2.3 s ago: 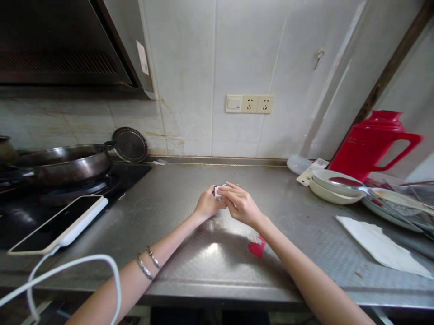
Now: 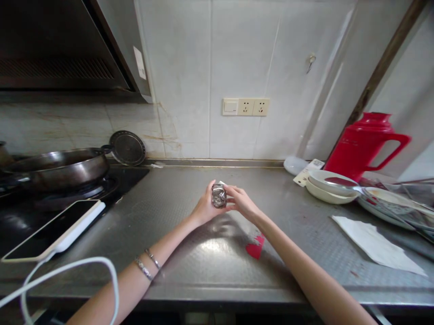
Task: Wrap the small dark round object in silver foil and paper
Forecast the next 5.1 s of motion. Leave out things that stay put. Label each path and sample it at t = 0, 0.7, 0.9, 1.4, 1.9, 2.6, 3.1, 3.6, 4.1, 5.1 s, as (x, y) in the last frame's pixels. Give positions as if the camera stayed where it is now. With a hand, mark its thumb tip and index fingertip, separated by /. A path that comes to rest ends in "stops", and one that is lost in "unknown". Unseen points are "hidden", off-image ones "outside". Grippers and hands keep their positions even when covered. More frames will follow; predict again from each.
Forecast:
small folded white paper: (222, 183) (223, 187) (221, 190) (219, 192) (223, 193) (222, 188) (222, 189) (231, 184) (222, 187) (221, 188)
left hand: (229, 209)/(215, 181) (232, 215)/(222, 188) (233, 216)/(224, 190) (232, 214)/(224, 192) (232, 212)/(220, 188) (233, 212)/(221, 189) (231, 207)/(219, 188) (230, 203)/(217, 187) stops
right hand: (225, 186)/(219, 189) (227, 191)/(220, 189) (227, 195)/(219, 191) (227, 199)/(217, 194) (231, 195)/(223, 196) (229, 192)/(220, 189) (228, 196)/(219, 190) (236, 187)/(230, 187) (228, 194)/(220, 188) (228, 192)/(221, 190)

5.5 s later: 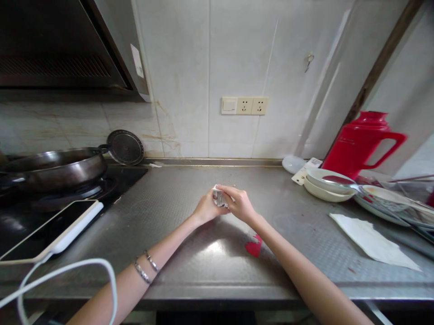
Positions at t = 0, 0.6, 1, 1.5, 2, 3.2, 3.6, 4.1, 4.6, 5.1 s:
small shiny faceted glass jar: (220, 198) (218, 196) (215, 191) (217, 194) (217, 191) (215, 189) (220, 193) (219, 191) (221, 193) (221, 194)
small folded white paper: (216, 188) (215, 193) (212, 196) (217, 186) (214, 199) (216, 193) (229, 177) (222, 182) (228, 182) (230, 185)
left hand: (230, 210)/(222, 194) (227, 207)/(222, 193) (223, 202)/(218, 192) (227, 203)/(223, 192) (224, 204)/(221, 196) (224, 200)/(218, 194) (232, 204)/(224, 196) (229, 201)/(217, 184) (231, 213)/(213, 177) (231, 210)/(222, 185)
right hand: (225, 192)/(216, 189) (224, 199)/(213, 196) (223, 198)/(212, 195) (225, 196)/(214, 189) (222, 201)/(213, 200) (224, 202)/(214, 197) (234, 181)/(229, 181) (222, 194)/(219, 184) (226, 183)/(220, 186) (227, 184)/(223, 191)

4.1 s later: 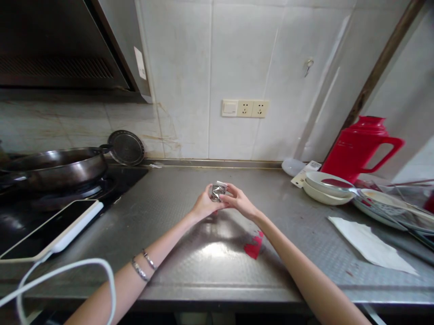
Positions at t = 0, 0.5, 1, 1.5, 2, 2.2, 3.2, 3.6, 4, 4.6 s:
small folded white paper: (222, 183) (227, 184) (230, 187) (226, 182) (220, 184) (218, 186) (218, 192) (225, 185) (220, 188) (216, 193)
left hand: (229, 203)/(217, 185) (230, 214)/(213, 179) (231, 211)/(222, 187) (230, 211)/(220, 189) (229, 206)/(218, 187) (227, 203)/(216, 186) (230, 211)/(222, 191) (228, 204)/(218, 187) (230, 208)/(221, 190) (222, 201)/(216, 190)
right hand: (222, 196)/(219, 186) (226, 184)/(220, 188) (227, 186)/(223, 193) (228, 185)/(226, 191) (226, 192)/(218, 190) (224, 193)/(217, 191) (225, 199)/(218, 200) (230, 193)/(222, 188) (226, 195)/(217, 190) (222, 205)/(212, 200)

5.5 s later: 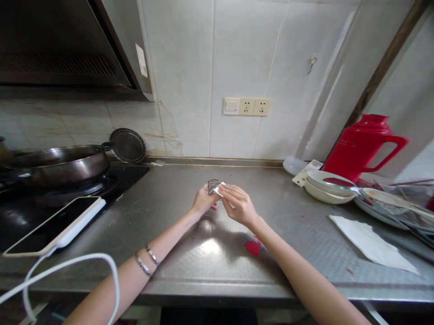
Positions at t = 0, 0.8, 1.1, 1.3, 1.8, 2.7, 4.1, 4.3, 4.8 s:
small shiny faceted glass jar: (214, 188) (217, 192) (216, 190) (216, 189) (220, 189) (221, 192) stops
small folded white paper: (219, 190) (215, 188) (211, 197) (222, 188) (222, 178) (224, 180) (216, 192) (231, 178) (221, 185)
right hand: (223, 199)/(215, 193) (224, 198)/(212, 193) (221, 203)/(208, 200) (228, 192)/(219, 187) (225, 186)/(219, 179) (228, 181)/(221, 184) (224, 197)/(215, 194) (236, 182)/(228, 180) (228, 192)/(220, 186)

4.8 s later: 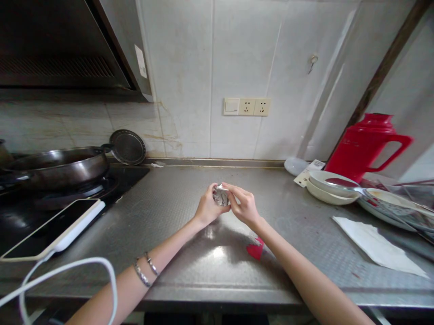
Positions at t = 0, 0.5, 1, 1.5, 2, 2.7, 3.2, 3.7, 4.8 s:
right hand: (229, 193)/(220, 188) (229, 195)/(219, 190) (223, 201)/(213, 197) (231, 192)/(221, 189) (226, 197)/(217, 191) (229, 183)/(224, 183) (223, 191)/(222, 183) (226, 186)/(221, 186) (224, 198)/(216, 196)

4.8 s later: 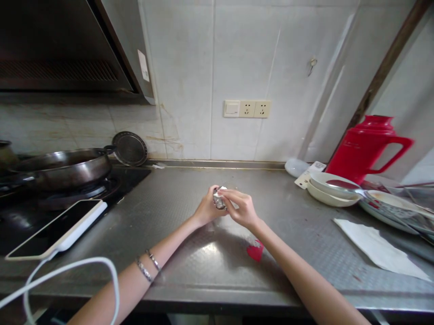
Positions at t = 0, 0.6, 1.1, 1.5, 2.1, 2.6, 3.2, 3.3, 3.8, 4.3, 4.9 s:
small folded white paper: (220, 192) (226, 188) (222, 191) (219, 195) (219, 191) (232, 182) (224, 187) (224, 188) (228, 183) (225, 189) (230, 181)
left hand: (230, 212)/(220, 188) (235, 216)/(225, 189) (233, 212)/(222, 189) (229, 209)/(218, 189) (230, 209)/(220, 189) (232, 208)/(220, 188) (233, 203)/(223, 193) (233, 202)/(224, 192) (234, 205)/(225, 195) (228, 206)/(224, 200) (233, 205)/(224, 196)
right hand: (224, 199)/(216, 197) (229, 189)/(223, 189) (227, 198)/(218, 193) (225, 201)/(216, 199) (223, 202)/(214, 199) (238, 186)/(231, 184) (229, 193)/(222, 188) (229, 193)/(222, 190) (233, 189)/(225, 184) (226, 202)/(215, 196) (234, 187)/(227, 183)

